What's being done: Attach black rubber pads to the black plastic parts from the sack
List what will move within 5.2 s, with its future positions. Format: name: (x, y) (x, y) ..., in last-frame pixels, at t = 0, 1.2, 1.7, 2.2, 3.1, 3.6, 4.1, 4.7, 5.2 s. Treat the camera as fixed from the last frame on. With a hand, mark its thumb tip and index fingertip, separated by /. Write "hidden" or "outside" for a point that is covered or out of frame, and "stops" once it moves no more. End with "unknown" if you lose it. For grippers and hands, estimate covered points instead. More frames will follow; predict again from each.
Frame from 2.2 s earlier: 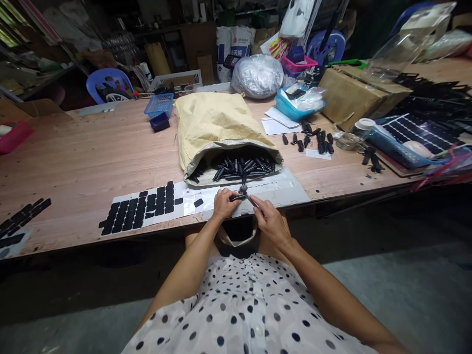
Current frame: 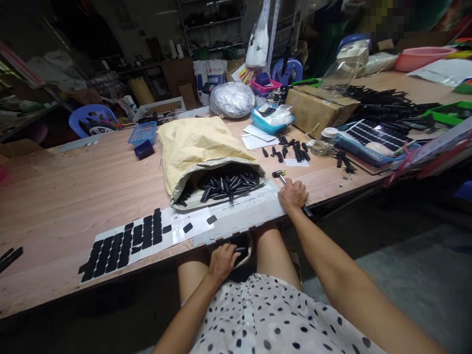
small hammer with black grip: (288, 188) (288, 188) (287, 189) (287, 189) (288, 189) (289, 188) (291, 187) (289, 190) (249, 227)
black plastic part: hidden hidden hidden hidden hidden (209, 203) (228, 218) stops
left hand: (237, 252)/(239, 248) (205, 183)/(205, 180) (195, 179)/(190, 179) unknown
right hand: (286, 186)/(284, 182) (285, 188)/(285, 184) (284, 188)/(284, 185) (285, 188)/(284, 185) (285, 188)/(285, 184) (287, 187)/(286, 183) (287, 187)/(286, 182) (282, 193)/(280, 187) (249, 231)/(239, 219)

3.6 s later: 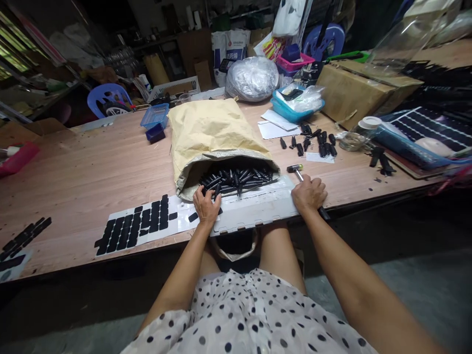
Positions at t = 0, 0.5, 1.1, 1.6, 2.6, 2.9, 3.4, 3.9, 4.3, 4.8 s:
small hammer with black grip: (305, 185) (306, 184) (304, 188) (255, 222) (312, 193) (310, 193) (309, 191) (307, 191) (305, 192) (290, 203)
black plastic part: (216, 193) (234, 210) (236, 211) (236, 211) (240, 211) (246, 221) hidden hidden hidden hidden
black plastic part: hidden hidden hidden hidden hidden hidden hidden (205, 193) (237, 208) (239, 207)
left hand: (216, 194)/(214, 193) (232, 214)/(232, 209) (237, 214)/(237, 210) (240, 213)/(241, 208) (242, 214)/(241, 211) (248, 225)/(247, 222) (236, 223)/(236, 216) (208, 198)/(202, 193) (235, 211)/(238, 206) (240, 210)/(240, 206)
right hand: (301, 184)/(301, 179) (302, 183)/(302, 178) (296, 190)/(294, 183) (255, 226)/(245, 213) (307, 192)/(305, 185) (305, 192)/(304, 185) (305, 192)/(305, 184) (303, 191)/(302, 184) (301, 191)/(301, 184) (284, 201)/(281, 188)

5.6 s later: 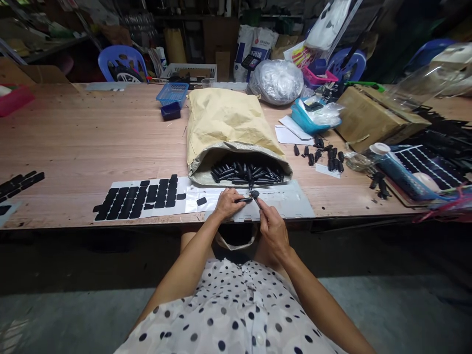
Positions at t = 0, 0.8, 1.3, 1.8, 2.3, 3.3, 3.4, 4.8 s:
small hammer with black grip: (263, 213) (315, 199) (314, 199) (310, 199) (310, 198) (283, 210) (272, 213) (322, 197)
black plastic part: (243, 200) (240, 200) (238, 232) hidden hidden hidden hidden hidden
black plastic part: hidden hidden hidden hidden (223, 186) (243, 198) stops
left hand: (243, 202)/(246, 199) (241, 203)/(242, 200) (238, 233)/(240, 229) (209, 174)/(207, 172) (226, 184)/(221, 185) (243, 201)/(244, 198) stops
right hand: (260, 212)/(253, 199) (312, 195)/(310, 191) (309, 195)/(309, 190) (307, 194)/(308, 190) (307, 194)/(307, 190) (282, 207)/(278, 196) (270, 210)/(264, 199) (317, 194)/(315, 189)

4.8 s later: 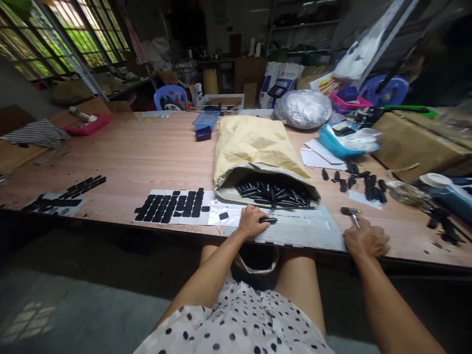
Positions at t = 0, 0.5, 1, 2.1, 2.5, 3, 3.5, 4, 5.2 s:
small hammer with black grip: (361, 230) (355, 230) (356, 230) (351, 229) (321, 234) (277, 233) (308, 231) (344, 227) (339, 227)
black plastic part: (268, 220) (136, 145) hidden hidden hidden hidden hidden hidden hidden
left hand: (267, 224)/(268, 220) (148, 157)/(152, 153) (259, 259)/(263, 253) (261, 219)/(263, 215) (259, 219)/(261, 215) (262, 219)/(264, 217) (262, 220)/(263, 217) (262, 222)/(263, 219) (267, 215)/(261, 217)
right hand: (352, 225)/(351, 219) (349, 225)/(351, 218) (348, 225)/(350, 218) (345, 222)/(347, 217) (316, 227)/(311, 219) (275, 227)/(268, 216) (302, 223)/(298, 212) (340, 220)/(337, 213) (334, 219)/(333, 211)

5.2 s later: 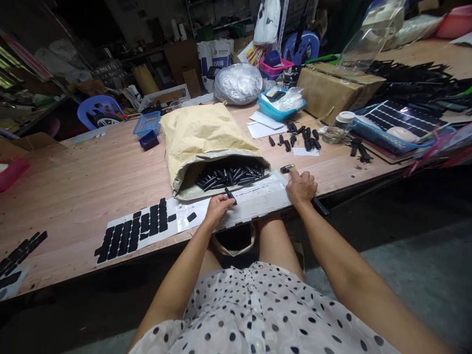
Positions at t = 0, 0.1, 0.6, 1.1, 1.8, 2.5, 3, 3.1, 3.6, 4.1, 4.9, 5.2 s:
small hammer with black grip: (297, 183) (297, 183) (296, 184) (299, 181) (249, 211) (299, 180) (299, 181) (299, 182) (298, 182) (295, 183) (290, 189) (250, 208)
black plastic part: (230, 196) (233, 199) (238, 199) (234, 200) (230, 201) (234, 203) (233, 203) (235, 207) hidden hidden hidden hidden
black plastic part: hidden hidden hidden hidden hidden hidden hidden hidden hidden (208, 179) (232, 201) (232, 201)
left hand: (235, 199)/(231, 203) (237, 199)/(233, 206) (233, 204)/(240, 198) (233, 205)/(234, 201) (235, 204)/(236, 202) (234, 206)/(233, 202) (234, 207)/(233, 203) (237, 213)/(235, 209) (226, 212)/(226, 208) (211, 183)/(209, 182) (234, 205)/(233, 202) (235, 205)/(235, 201)
right hand: (292, 178)/(290, 172) (292, 178)/(290, 172) (291, 178)/(289, 172) (295, 177)/(291, 170) (245, 206)/(237, 198) (292, 179)/(288, 170) (293, 178)/(291, 171) (293, 178)/(291, 171) (291, 179)/(289, 172) (290, 179)/(287, 172) (282, 185)/(278, 177) (246, 206)/(238, 197)

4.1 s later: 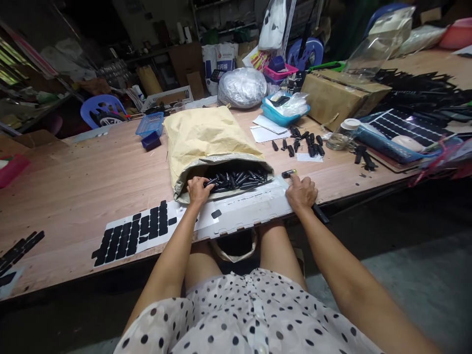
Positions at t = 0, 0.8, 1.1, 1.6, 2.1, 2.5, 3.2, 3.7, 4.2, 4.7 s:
small hammer with black grip: (298, 188) (293, 195) (252, 213) (254, 213) (305, 187) (304, 189) (303, 187) (300, 188) (298, 188) (303, 187)
black plastic part: (209, 182) (233, 205) (234, 205) (234, 206) (235, 208) (235, 206) hidden hidden hidden hidden
black plastic part: hidden hidden hidden hidden hidden hidden hidden hidden (227, 195) (230, 205)
left hand: (212, 186)/(211, 185) (235, 209)/(235, 206) (236, 208)/(237, 205) (236, 209)/(237, 206) (237, 210)/(237, 207) (234, 205)/(237, 208) (236, 242)/(239, 246) (223, 194)/(225, 188) (228, 198)/(228, 195) (232, 209)/(231, 204)
right hand: (292, 185)/(290, 176) (284, 191)/(281, 181) (248, 210)/(240, 201) (250, 210)/(241, 201) (299, 185)/(295, 177) (298, 184)/(295, 178) (296, 183)/(294, 177) (294, 184)/(292, 177) (294, 184)/(292, 177) (298, 184)/(295, 177)

